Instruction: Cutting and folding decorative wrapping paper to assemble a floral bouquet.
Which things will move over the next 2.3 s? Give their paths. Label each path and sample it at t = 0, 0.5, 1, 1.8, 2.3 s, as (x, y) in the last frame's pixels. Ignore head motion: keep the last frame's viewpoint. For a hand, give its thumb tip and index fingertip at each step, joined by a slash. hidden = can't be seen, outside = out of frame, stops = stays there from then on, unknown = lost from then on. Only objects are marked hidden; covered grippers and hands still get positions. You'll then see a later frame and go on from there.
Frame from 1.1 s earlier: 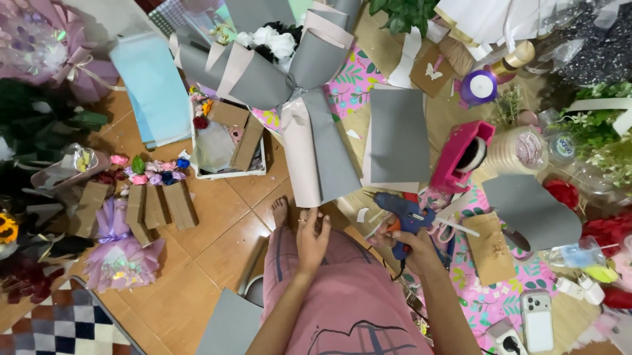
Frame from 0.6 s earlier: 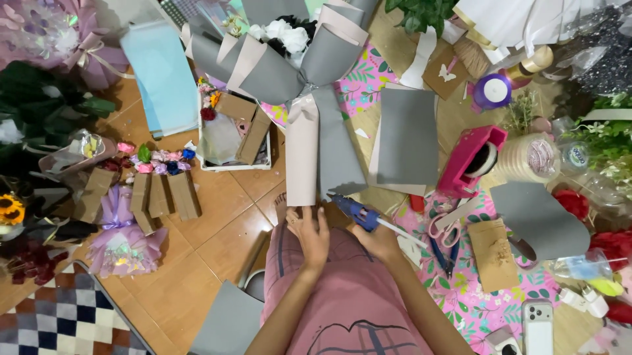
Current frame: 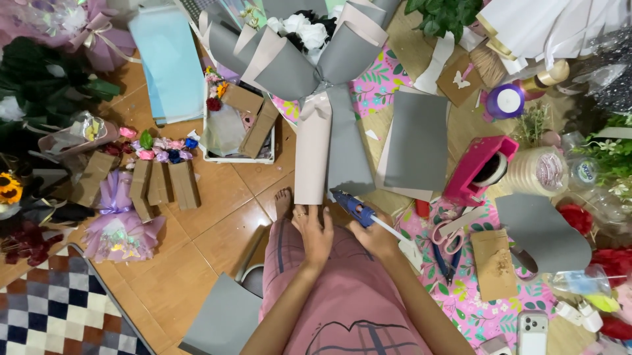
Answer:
left hand: (326, 210)/(319, 192) (326, 211)/(320, 191) (327, 213)/(322, 194) (331, 219)/(330, 200) (334, 224)/(331, 204)

